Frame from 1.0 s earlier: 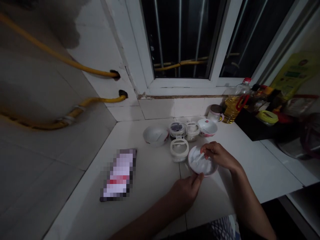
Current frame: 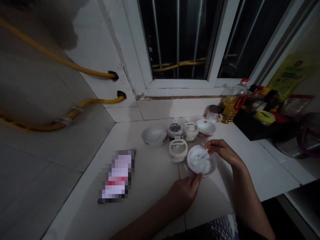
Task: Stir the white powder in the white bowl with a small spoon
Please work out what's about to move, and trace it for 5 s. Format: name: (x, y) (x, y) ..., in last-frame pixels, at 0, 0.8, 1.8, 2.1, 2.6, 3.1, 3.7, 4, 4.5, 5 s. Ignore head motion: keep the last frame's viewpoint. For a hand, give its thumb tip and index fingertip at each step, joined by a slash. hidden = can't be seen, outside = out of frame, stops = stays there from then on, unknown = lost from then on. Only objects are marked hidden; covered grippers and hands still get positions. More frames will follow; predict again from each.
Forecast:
small white plastic spoon: (203, 154) (185, 146) (200, 154) (197, 156) (198, 156) (200, 155) (202, 145) (187, 148) (202, 149) (199, 157)
right hand: (207, 147)/(206, 150) (197, 148)/(189, 151) (203, 148)/(201, 153) (201, 149)/(199, 155) (202, 149)/(200, 154) (204, 150)/(202, 152) (207, 141)/(206, 142) (196, 148)/(190, 150) (207, 144)/(204, 148) (203, 152)/(200, 157)

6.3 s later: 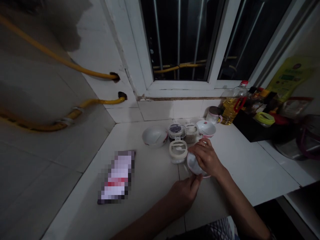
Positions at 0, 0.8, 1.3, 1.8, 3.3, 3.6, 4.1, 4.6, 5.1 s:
small white plastic spoon: (186, 149) (199, 160) (202, 160) (203, 159) (209, 151) (205, 159) (206, 154) (196, 143) (199, 145)
right hand: (196, 152)/(188, 153) (203, 154)/(201, 161) (205, 154)/(204, 157) (206, 153)/(206, 157) (214, 144)/(211, 149) (209, 153)/(207, 158) (210, 149)/(208, 151) (206, 139)/(203, 142) (209, 143)/(205, 146)

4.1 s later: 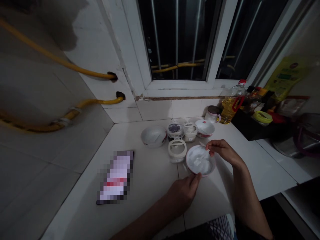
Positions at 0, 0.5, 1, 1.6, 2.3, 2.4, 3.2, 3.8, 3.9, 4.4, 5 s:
small white plastic spoon: (205, 153) (195, 142) (198, 144) (201, 159) (204, 152) (205, 152) (185, 146) (199, 155) (198, 158) (203, 153) (188, 142)
right hand: (208, 148)/(207, 150) (204, 138)/(202, 141) (208, 142)/(204, 145) (204, 152)/(203, 158) (210, 147)/(207, 148) (210, 147)/(208, 148) (199, 148)/(190, 149) (203, 149)/(201, 155) (202, 151)/(200, 157) (206, 146)/(206, 149) (199, 141)/(194, 143)

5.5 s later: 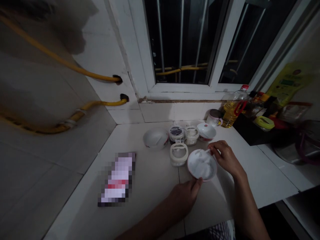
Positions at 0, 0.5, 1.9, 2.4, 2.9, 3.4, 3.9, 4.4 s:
small white plastic spoon: (205, 153) (200, 164) (201, 165) (205, 157) (187, 153) (208, 156) (207, 160) (206, 160)
right hand: (211, 147)/(208, 151) (203, 158)/(202, 165) (204, 159)/(202, 165) (210, 150)/(209, 153) (197, 154)/(189, 156) (213, 152)/(211, 157) (211, 154)/(211, 157) (209, 154)/(209, 157)

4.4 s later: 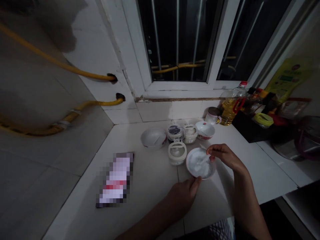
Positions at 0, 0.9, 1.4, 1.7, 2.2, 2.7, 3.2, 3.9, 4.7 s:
small white plastic spoon: (205, 158) (200, 148) (201, 163) (202, 159) (203, 161) (197, 148) (194, 147) (203, 160) (199, 163)
right hand: (208, 153)/(208, 155) (209, 145)/(206, 150) (205, 157)/(203, 164) (206, 152)/(205, 156) (206, 157)/(205, 160) (206, 142)/(204, 146) (208, 148)/(202, 149) (207, 153)/(205, 158) (204, 156)/(201, 161)

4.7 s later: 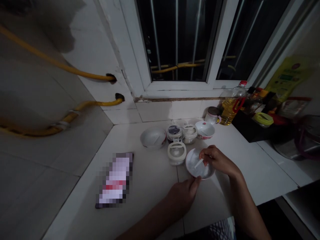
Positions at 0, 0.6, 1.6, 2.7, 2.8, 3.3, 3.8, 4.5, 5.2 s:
small white plastic spoon: (199, 163) (204, 153) (200, 157) (201, 148) (192, 145) (182, 154) (182, 151) (211, 158) (210, 155)
right hand: (204, 156)/(201, 162) (207, 146)/(207, 150) (205, 152)/(202, 157) (206, 143)/(205, 146) (203, 141)/(200, 144) (193, 153)/(183, 155) (194, 153)/(184, 153) (215, 150)/(214, 157) (212, 148)/(212, 151)

